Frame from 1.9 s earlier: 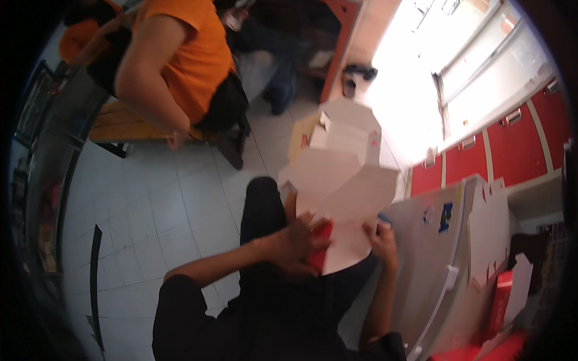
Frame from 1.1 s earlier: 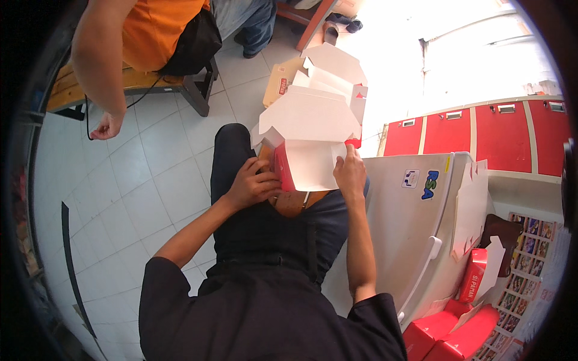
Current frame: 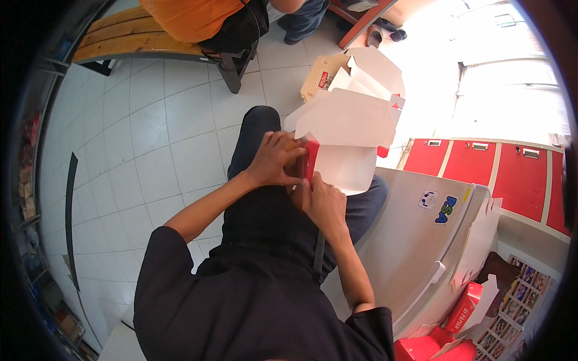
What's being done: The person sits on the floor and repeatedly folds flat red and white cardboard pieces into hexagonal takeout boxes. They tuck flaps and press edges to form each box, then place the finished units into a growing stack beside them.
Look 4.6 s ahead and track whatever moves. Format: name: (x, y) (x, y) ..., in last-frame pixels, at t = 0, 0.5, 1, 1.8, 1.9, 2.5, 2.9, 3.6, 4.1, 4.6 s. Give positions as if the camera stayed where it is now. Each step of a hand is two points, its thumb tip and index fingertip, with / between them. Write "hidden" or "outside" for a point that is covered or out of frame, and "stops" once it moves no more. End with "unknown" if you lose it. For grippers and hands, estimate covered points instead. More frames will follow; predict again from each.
red and white cardboard takeout box: (343, 149) (341, 143) (348, 142) (378, 159) (405, 169) (404, 193) stops
red and white cardboard takeout box: hidden hidden hidden hidden hidden (368, 93) (401, 74) (234, 104) (245, 94) (221, 102)
left hand: (301, 177)/(304, 151) (303, 180)/(307, 147) (303, 139)/(300, 132) (297, 131)/(292, 134) (297, 131)/(292, 134) (289, 141)/(285, 141) (287, 128)/(290, 126) (264, 113)/(263, 100) (253, 119)/(271, 102) (232, 164)/(236, 154)
right hand: (308, 181)/(315, 177) (306, 155)/(313, 156) (370, 150)/(364, 150) (362, 163)/(354, 167) (365, 162)/(356, 167) (392, 123)/(390, 125) (419, 99)/(417, 96) (312, 174)/(322, 151) (295, 181)/(305, 147) (277, 151)/(275, 120)

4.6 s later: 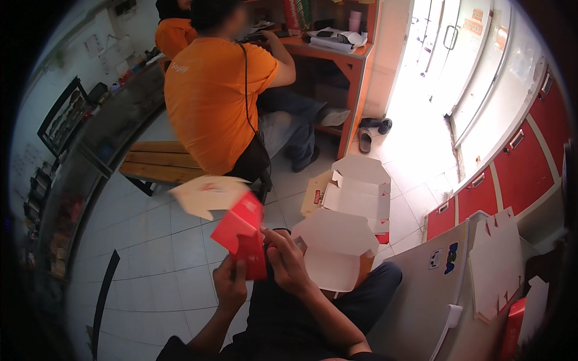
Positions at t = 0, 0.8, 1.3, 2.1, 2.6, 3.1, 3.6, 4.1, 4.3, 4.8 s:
red and white cardboard takeout box: (233, 221) (245, 284) (252, 262) (276, 275) (262, 279) (270, 291) (262, 287) (245, 241) (252, 232) (252, 234)
left hand: (243, 260)/(248, 254) (232, 284)/(226, 264) (206, 287)/(219, 239) (251, 303)/(264, 291) (272, 298)/(276, 293) (261, 281)/(268, 288) (262, 282)/(264, 286) (228, 244)/(242, 240) (244, 241)/(254, 232) (247, 248)/(261, 236)
right hand: (270, 249)/(264, 229) (249, 290)/(244, 277) (269, 282)/(278, 247) (265, 277)/(264, 262) (268, 294)/(262, 275) (275, 278)/(270, 264) (269, 274)/(262, 265) (264, 279)/(260, 272) (277, 278)/(276, 262) (286, 267)/(280, 248)

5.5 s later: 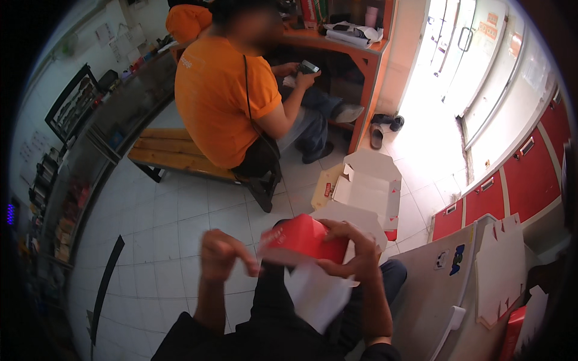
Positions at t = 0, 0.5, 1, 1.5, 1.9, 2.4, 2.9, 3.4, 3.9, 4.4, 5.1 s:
red and white cardboard takeout box: (309, 257) (322, 250) (325, 254) (317, 262) (329, 255) (331, 266) (311, 294) (305, 222) (346, 238) (377, 249) (349, 243)
left hand: (218, 250)/(248, 258) (292, 278)/(293, 232) (284, 288)/(304, 256) unknown
right hand: (318, 262)/(327, 241) (378, 249)/(356, 234) (380, 238)/(375, 231) (365, 239)/(356, 233) (392, 253)/(381, 234) (362, 289)/(357, 263) (365, 272)/(343, 267) (388, 260)/(373, 243) (371, 265)/(377, 247) (381, 262)/(381, 257) (378, 255)/(384, 248)

